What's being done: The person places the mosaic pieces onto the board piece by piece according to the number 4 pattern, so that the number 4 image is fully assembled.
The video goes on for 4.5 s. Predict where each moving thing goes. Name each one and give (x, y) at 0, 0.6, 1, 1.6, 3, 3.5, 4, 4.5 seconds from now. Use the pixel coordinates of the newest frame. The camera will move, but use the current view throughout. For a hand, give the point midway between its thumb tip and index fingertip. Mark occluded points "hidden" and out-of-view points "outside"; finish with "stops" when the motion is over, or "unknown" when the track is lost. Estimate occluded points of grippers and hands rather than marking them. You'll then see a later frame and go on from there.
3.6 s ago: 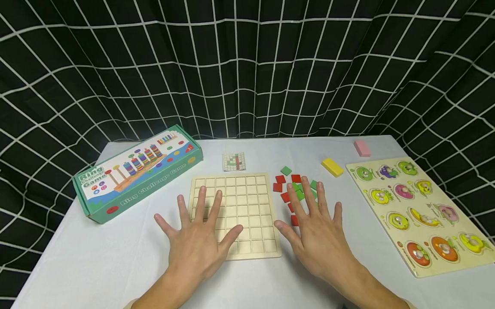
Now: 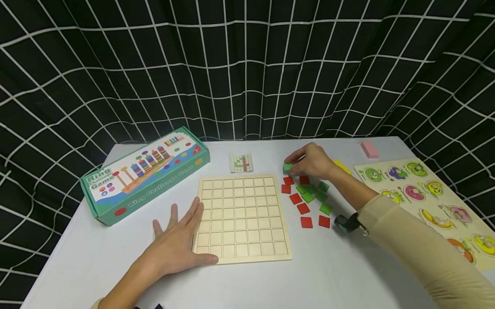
green square mosaic tile: (287, 167) (274, 171) (263, 173) (251, 179) stops
right hand: (293, 167) (280, 170) (269, 174) (258, 180) (255, 182) (266, 172) (290, 169) (312, 173)

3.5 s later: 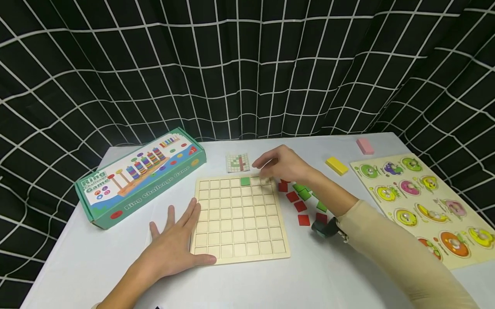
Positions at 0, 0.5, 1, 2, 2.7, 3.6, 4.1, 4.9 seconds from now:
green square mosaic tile: (320, 184) (320, 184) (320, 184) (320, 184) (321, 184) (323, 184) (323, 183) (311, 179)
right hand: (262, 171) (285, 167) (308, 171) (325, 185) (325, 186) (327, 184) (327, 183) (315, 179)

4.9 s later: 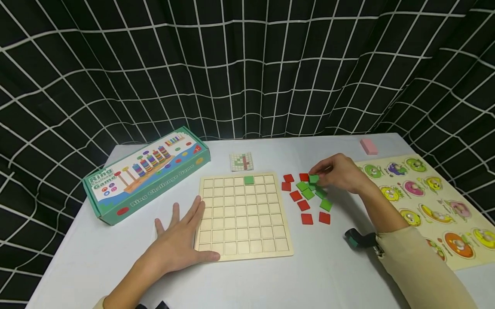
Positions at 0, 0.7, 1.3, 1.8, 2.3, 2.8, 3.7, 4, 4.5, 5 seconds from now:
green square mosaic tile: (314, 179) (295, 178) (279, 180) (264, 182) (252, 185) (244, 188) (239, 189) stops
right hand: (318, 178) (300, 177) (284, 180) (270, 184) (259, 186) (251, 189) (246, 190) (245, 191) (244, 191) (250, 185)

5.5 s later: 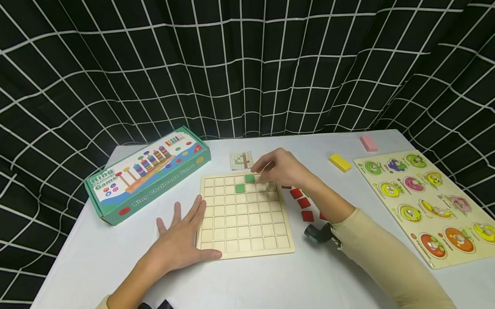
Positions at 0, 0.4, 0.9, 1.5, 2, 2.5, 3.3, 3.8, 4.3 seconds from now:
right hand: (262, 176) (274, 176) (291, 180) (304, 182) stops

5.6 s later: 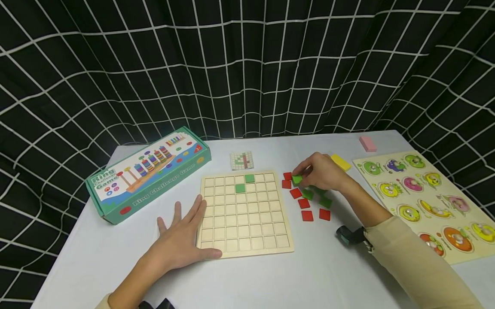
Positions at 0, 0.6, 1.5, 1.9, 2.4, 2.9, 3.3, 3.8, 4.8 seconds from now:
bright green square mosaic tile: (297, 179) (284, 181) (256, 187) (246, 189) (237, 194) (234, 196) (231, 197) stops
right hand: (301, 180) (289, 181) (263, 187) (253, 191) (244, 196) (239, 198) (236, 199) (236, 200) (239, 197)

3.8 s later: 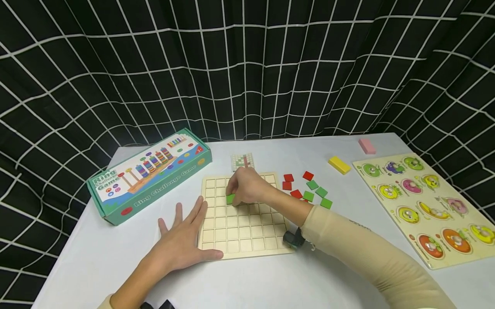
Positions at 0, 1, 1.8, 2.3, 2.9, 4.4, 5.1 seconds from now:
right hand: (237, 201) (240, 198) (261, 188) (285, 188) (303, 190) (311, 197) (311, 197)

